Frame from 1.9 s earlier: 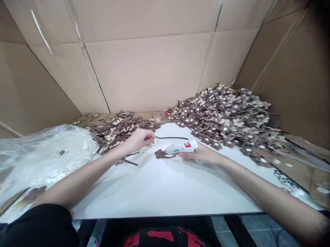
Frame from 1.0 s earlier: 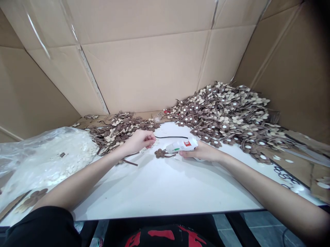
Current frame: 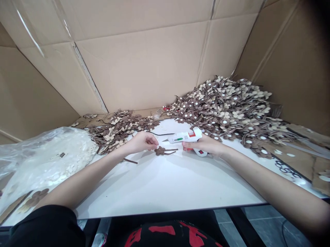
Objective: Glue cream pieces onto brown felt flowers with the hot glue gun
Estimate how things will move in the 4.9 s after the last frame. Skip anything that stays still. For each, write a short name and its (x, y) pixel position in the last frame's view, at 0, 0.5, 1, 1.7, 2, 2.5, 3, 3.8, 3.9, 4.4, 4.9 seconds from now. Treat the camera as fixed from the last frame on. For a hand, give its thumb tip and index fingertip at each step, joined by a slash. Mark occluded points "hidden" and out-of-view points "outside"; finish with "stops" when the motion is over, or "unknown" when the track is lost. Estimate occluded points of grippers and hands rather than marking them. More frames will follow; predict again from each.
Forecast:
white hot glue gun: (188, 138) (189, 136) (189, 136) (189, 135) (188, 135) (188, 135) (189, 134) (210, 117) (213, 117) (194, 132) (189, 137)
left hand: (157, 148)/(158, 147) (159, 149)/(161, 149) (158, 147)/(159, 149) (156, 151)/(162, 154) (153, 151)/(163, 155) (156, 150)/(156, 149) (160, 158)/(159, 154) (172, 134)/(188, 127) (171, 142)/(185, 136) (173, 155)/(179, 152) (175, 161)/(179, 157)
right hand: (183, 145)/(185, 147) (183, 143)/(185, 145) (183, 143)/(184, 145) (183, 142)/(185, 145) (183, 142)/(185, 146) (182, 142)/(185, 146) (182, 141)/(184, 144) (199, 121)/(192, 125) (197, 124)/(194, 128) (182, 145)/(186, 144) (178, 152)/(182, 145)

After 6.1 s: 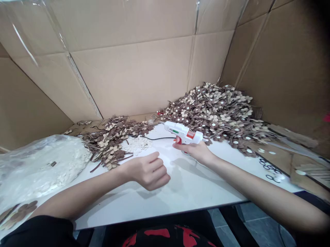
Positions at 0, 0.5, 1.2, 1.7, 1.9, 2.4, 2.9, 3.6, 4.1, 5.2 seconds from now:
white hot glue gun: (184, 133) (183, 133) (181, 135) (180, 136) (180, 136) (186, 130) (178, 143) (175, 144) stops
brown felt flower with strings: hidden hidden hidden hidden (115, 128) (154, 153) stops
left hand: (166, 176)/(159, 175) (157, 170)/(166, 175) (119, 137)/(120, 133) (117, 133)/(117, 131) (118, 127)/(117, 125) (156, 151)/(156, 147) (132, 145)/(132, 144) (128, 146)/(130, 145) (132, 143)/(133, 145) (138, 144)/(143, 146)
right hand: (173, 144)/(179, 142) (174, 144)/(178, 142) (175, 143)/(175, 142) (174, 144)/(174, 143) (174, 144)/(175, 144) (179, 139)/(178, 141) (178, 152)/(181, 153) stops

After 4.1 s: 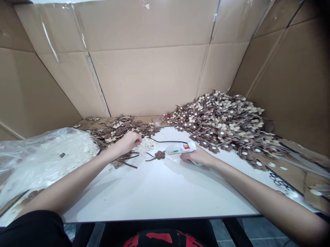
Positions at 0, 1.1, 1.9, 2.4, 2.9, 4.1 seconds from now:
small cream felt disc: hidden (149, 145) (155, 147) (155, 151) (156, 151) hidden
left hand: (139, 143)/(140, 145) (146, 144)/(150, 147) (156, 145)/(154, 146) (157, 149)/(155, 148) (157, 148)/(155, 151) (160, 157)/(157, 157)
right hand: (184, 158)/(186, 159) (185, 159)/(186, 158) (184, 157)/(185, 159) (184, 158)/(184, 158) (183, 156)/(183, 155) (182, 154)/(183, 152)

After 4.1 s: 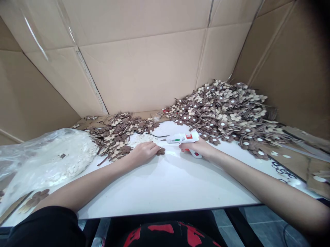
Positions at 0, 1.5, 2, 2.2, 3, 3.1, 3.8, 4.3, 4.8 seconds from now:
brown felt flower with strings: (160, 151) (160, 151) (161, 152) (161, 153) (162, 158) (162, 160) (156, 159) hidden hidden
small cream felt disc: hidden hidden (160, 151) (160, 151) (162, 159) (162, 161) hidden hidden hidden
left hand: (160, 152)/(157, 153) (158, 151)/(164, 151) (157, 152)/(160, 153) (158, 151)/(159, 149) (158, 160)/(166, 155) (157, 161)/(166, 160) (154, 157)/(159, 160) (186, 107)/(186, 92) (133, 119)/(138, 121)

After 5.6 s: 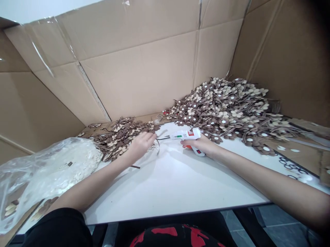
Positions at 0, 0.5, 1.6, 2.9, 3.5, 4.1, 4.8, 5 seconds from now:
white hot glue gun: (188, 136) (188, 136) (182, 144) stops
brown felt flower with strings: (154, 139) (161, 153) stops
left hand: (154, 140)/(157, 138) (148, 151)/(149, 150) (153, 149)/(155, 150) (154, 151)/(157, 152) (154, 151)/(157, 152) (153, 151)/(155, 152) (152, 148)/(153, 150) (151, 148)/(153, 149)
right hand: (183, 143)/(182, 140) (183, 144)/(182, 142) (181, 153)/(183, 153) (180, 153)/(182, 153) (181, 154)/(184, 155) (182, 154)/(182, 153) stops

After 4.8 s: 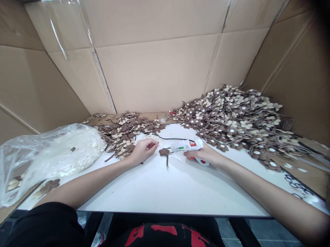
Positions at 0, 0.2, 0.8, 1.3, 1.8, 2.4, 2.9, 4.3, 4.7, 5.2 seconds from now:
small cream felt disc: (157, 143) (157, 143) (160, 144) (162, 145) (163, 147) hidden hidden hidden hidden hidden
left hand: (157, 146)/(158, 147) (157, 145)/(157, 146) (160, 146)/(160, 146) (162, 145)/(162, 147) (163, 146)/(162, 149) (163, 148)/(164, 150) (164, 150)/(165, 151) (161, 152)/(166, 153) (161, 153)/(167, 154) (162, 150)/(165, 147)
right hand: (186, 154)/(187, 153) (187, 155)/(187, 154) (186, 154)/(185, 151) (186, 153)/(186, 152) (185, 153)/(185, 152) (185, 150)/(184, 147) stops

